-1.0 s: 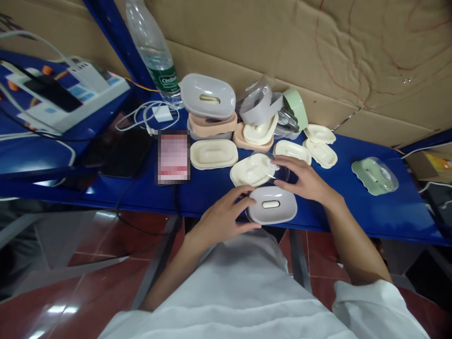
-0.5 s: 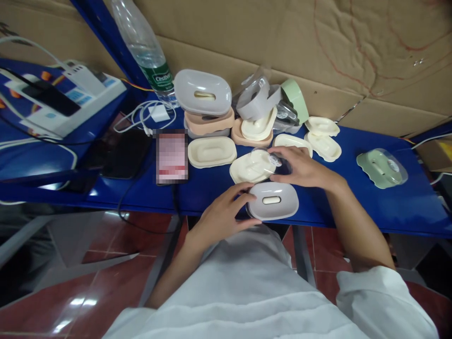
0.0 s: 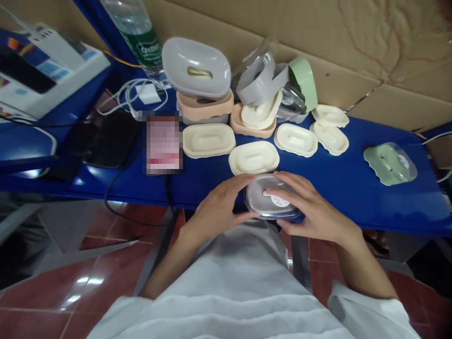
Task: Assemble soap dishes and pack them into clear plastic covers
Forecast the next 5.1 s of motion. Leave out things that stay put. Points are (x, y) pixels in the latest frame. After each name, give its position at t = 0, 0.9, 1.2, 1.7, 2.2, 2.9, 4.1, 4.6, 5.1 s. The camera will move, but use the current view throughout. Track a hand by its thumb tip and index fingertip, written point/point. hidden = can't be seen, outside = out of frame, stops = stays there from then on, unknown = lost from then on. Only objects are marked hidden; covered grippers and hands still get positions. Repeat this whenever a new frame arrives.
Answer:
gray slotted soap dish: (272, 197) (287, 202) (352, 188) (373, 169) (380, 171) stops
clear plastic cover: (274, 196) (289, 200) (355, 187) (374, 166) (382, 169) stops
cream oval tray: (330, 137) (330, 137) (330, 137) (330, 137) (331, 182) (294, 187) hidden hidden hidden
green slotted soap dish: (303, 83) (303, 83) (303, 83) (303, 83) (303, 83) (303, 84) (296, 182) (288, 198) (286, 194)
left hand: (258, 213)/(255, 178) (252, 203)/(261, 183) (244, 188)/(251, 176) (242, 185)/(248, 170) (244, 186)/(249, 173) (260, 208)/(273, 191) (273, 203)/(285, 187) (273, 215)/(275, 201) (272, 211)/(273, 199)
right hand: (281, 216)/(267, 189) (288, 223)/(301, 190) (344, 200)/(370, 181) (347, 162)/(361, 143) (327, 202)/(324, 188) (303, 104)/(306, 90) (296, 204)/(292, 192) (307, 165)/(305, 146) (288, 216)/(290, 198)

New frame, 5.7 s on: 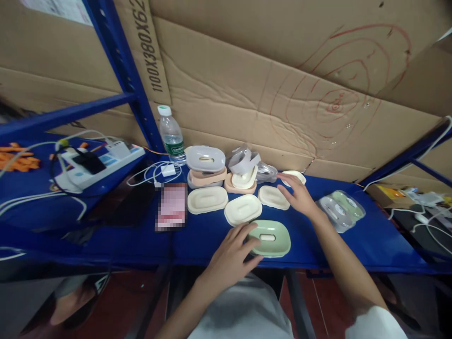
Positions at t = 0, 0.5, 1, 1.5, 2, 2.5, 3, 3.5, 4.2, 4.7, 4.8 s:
green slotted soap dish: (268, 238) (269, 238) (268, 234) (267, 235) (272, 233) (312, 212) stops
clear plastic cover: (266, 172) (270, 171) (282, 219) (269, 233) (274, 231) (314, 210) stops
cream oval tray: (243, 209) (243, 209) (243, 209) (243, 209) (243, 209) (244, 208) (244, 213) (243, 212) (243, 216) (245, 224) (245, 224)
gray slotted soap dish: (206, 158) (206, 158) (206, 158) (206, 158) (206, 158) (206, 158) (206, 158) (206, 158) (204, 155) (252, 194) (256, 206)
left hand: (259, 255)/(261, 246) (259, 256)/(261, 245) (258, 253)/(259, 223) (258, 254)/(258, 226) (256, 250)/(258, 226) (248, 234)/(251, 224) (236, 234)/(241, 227) (237, 235)/(241, 227) (237, 236)/(240, 229) (237, 238)/(239, 228) (235, 238)/(238, 220)
right hand: (278, 189)/(275, 178) (276, 169)/(275, 166) (294, 241)/(296, 228) (277, 255)/(278, 240) (284, 255)/(280, 239) (306, 229)/(308, 211) (274, 206)/(271, 192) (279, 212)/(273, 210) (209, 169)/(209, 167) (263, 210)/(256, 201) (269, 221)/(262, 213)

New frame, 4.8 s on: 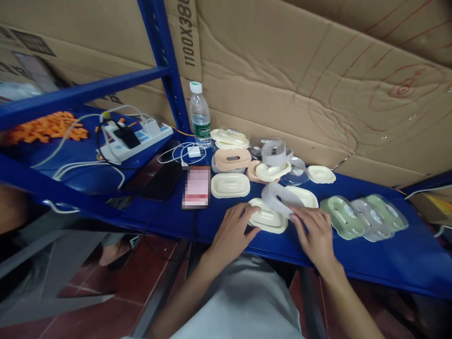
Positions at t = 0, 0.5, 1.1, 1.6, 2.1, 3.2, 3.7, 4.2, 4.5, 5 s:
cream oval tray: (267, 216) (266, 225) hidden hidden hidden hidden hidden hidden hidden hidden
gray slotted soap dish: (282, 200) (269, 211) (270, 212) (269, 213) (269, 213) (270, 219) (281, 227) (340, 237) (346, 221) (348, 219)
clear plastic cover: (295, 171) (295, 171) (295, 171) (294, 171) (269, 208) (269, 217) (282, 225) (342, 235) (348, 220) (350, 217)
cream oval tray: (304, 198) (304, 198) (304, 198) (304, 198) (304, 198) (304, 198) (304, 198) (308, 200) (293, 205) (271, 206)
left hand: (256, 227)/(261, 211) (255, 226)/(260, 209) (257, 227)/(259, 217) (257, 229)/(257, 219) (260, 228)/(258, 199) (259, 235)/(262, 204) (260, 236)/(267, 208) (291, 227)/(294, 206) (273, 225)/(277, 213) (253, 219)/(254, 218)
right hand: (294, 217)/(288, 208) (274, 233)/(269, 221) (276, 234)/(270, 223) (291, 186)/(293, 168) (278, 223)/(276, 204) (276, 237)/(262, 222) (280, 247)/(279, 224) (331, 248)/(342, 233) (337, 231)/(346, 217) (299, 182)/(296, 172)

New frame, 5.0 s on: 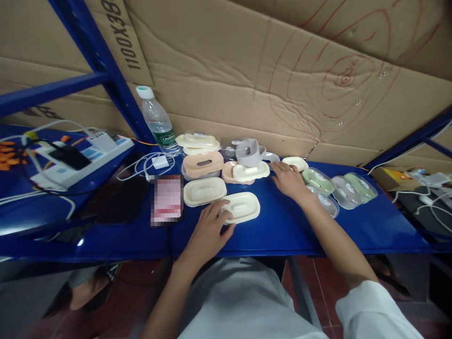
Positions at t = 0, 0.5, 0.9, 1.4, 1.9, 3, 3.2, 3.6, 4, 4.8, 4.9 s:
cream oval tray: (240, 207) (243, 218) (242, 228) hidden hidden hidden hidden hidden hidden hidden hidden
gray slotted soap dish: (253, 156) (279, 197) (243, 215) (236, 217) (238, 219) (241, 221) (239, 220) (237, 222) (240, 223) (329, 182) (326, 181)
clear plastic cover: hidden (233, 152) (233, 152) (233, 152) (233, 151) (242, 218) (241, 217) (239, 219) (241, 220) (330, 180) (327, 179)
left hand: (231, 222)/(232, 221) (233, 233)/(234, 232) (231, 234)/(239, 220) (234, 235)/(238, 223) (234, 235)/(238, 223) (234, 236)/(231, 203) (234, 236)/(230, 203) (233, 238)/(228, 208) (233, 239)/(231, 212) (230, 227)/(227, 205) (230, 227)/(228, 206)
right hand: (274, 176)/(270, 167) (283, 199)/(283, 195) (250, 234)/(240, 227) (244, 239)/(240, 234) (241, 156)/(240, 142) (256, 237)/(243, 230) (257, 237)/(241, 234) (248, 243)/(236, 228) (248, 243)/(239, 221) (324, 186)/(340, 170) (315, 177)/(324, 163)

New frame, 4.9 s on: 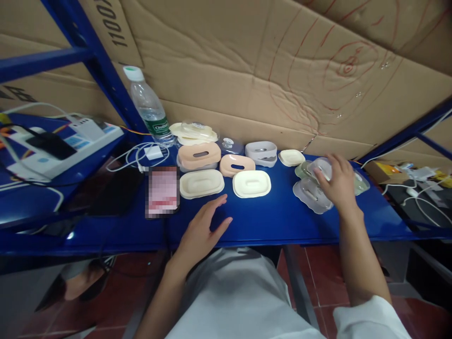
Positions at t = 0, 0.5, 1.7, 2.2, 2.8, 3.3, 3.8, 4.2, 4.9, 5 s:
cream oval tray: (251, 184) (251, 184) (221, 153) (229, 166) stops
cream oval tray: (292, 157) (286, 161) (267, 196) (261, 204) hidden hidden hidden hidden hidden hidden
peach slotted soap dish: (237, 166) (237, 166) (237, 166) (253, 178) (268, 198) (246, 199) (250, 199) (253, 195) (255, 196) (257, 196)
clear plastic cover: hidden hidden (195, 129) (195, 129) (195, 129) (195, 129) (195, 129) (199, 131) (251, 190) (257, 193)
left hand: (228, 218)/(227, 197) (231, 222)/(235, 207) (217, 182)/(231, 171) (250, 190)/(252, 187) (262, 217)/(262, 205) (241, 216)/(248, 206) (211, 184)/(214, 168) (199, 139)/(202, 124) (240, 189)/(243, 181) (244, 198)/(249, 192)
right hand: (313, 169)/(322, 156) (281, 171)/(279, 165) (261, 214)/(249, 205) (260, 217)/(271, 188) (283, 209)/(275, 200) (261, 210)/(255, 204) (260, 216)/(257, 203) (261, 216)/(258, 200) (266, 212)/(276, 190) (265, 212)/(268, 191)

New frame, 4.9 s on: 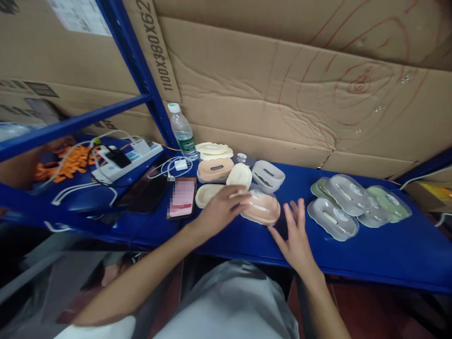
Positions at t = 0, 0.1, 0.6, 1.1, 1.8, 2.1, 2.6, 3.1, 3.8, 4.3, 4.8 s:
cream oval tray: (239, 177) (239, 177) (239, 177) (239, 177) (239, 177) (239, 177) (239, 177) (239, 177) (239, 177) (230, 187) (242, 231)
peach slotted soap dish: (260, 208) (262, 208) (262, 207) (284, 201) (298, 181) stops
clear plastic cover: (255, 201) (261, 205) (262, 205) (284, 199) (298, 179) stops
gray slotted soap dish: (268, 174) (268, 174) (268, 174) (268, 174) (269, 172) (274, 181) (278, 183) (275, 197) (255, 215) (244, 215) (234, 215)
gray slotted soap dish: (266, 184) (266, 184) (266, 184) (266, 184) (271, 182) (275, 191) (280, 194) (278, 213) (277, 201) (282, 200) (282, 200)
left hand: (246, 200)/(250, 192) (250, 209)/(255, 204) (250, 217)/(255, 210) (271, 197)/(285, 188) (270, 184)/(267, 176) (274, 190)/(275, 183) (279, 191)/(277, 186) (280, 203)/(279, 200) (256, 239)/(269, 227) (238, 236)/(245, 227) (231, 232)/(238, 228)
right hand: (273, 227)/(282, 204) (272, 227)/(274, 204) (275, 225)/(271, 207) (281, 221)/(284, 205) (278, 219)/(287, 201) (273, 224)/(273, 205) (283, 209)/(292, 197) (279, 220)/(291, 196) (271, 192)/(267, 180) (244, 185)/(235, 182) (268, 214)/(260, 217)

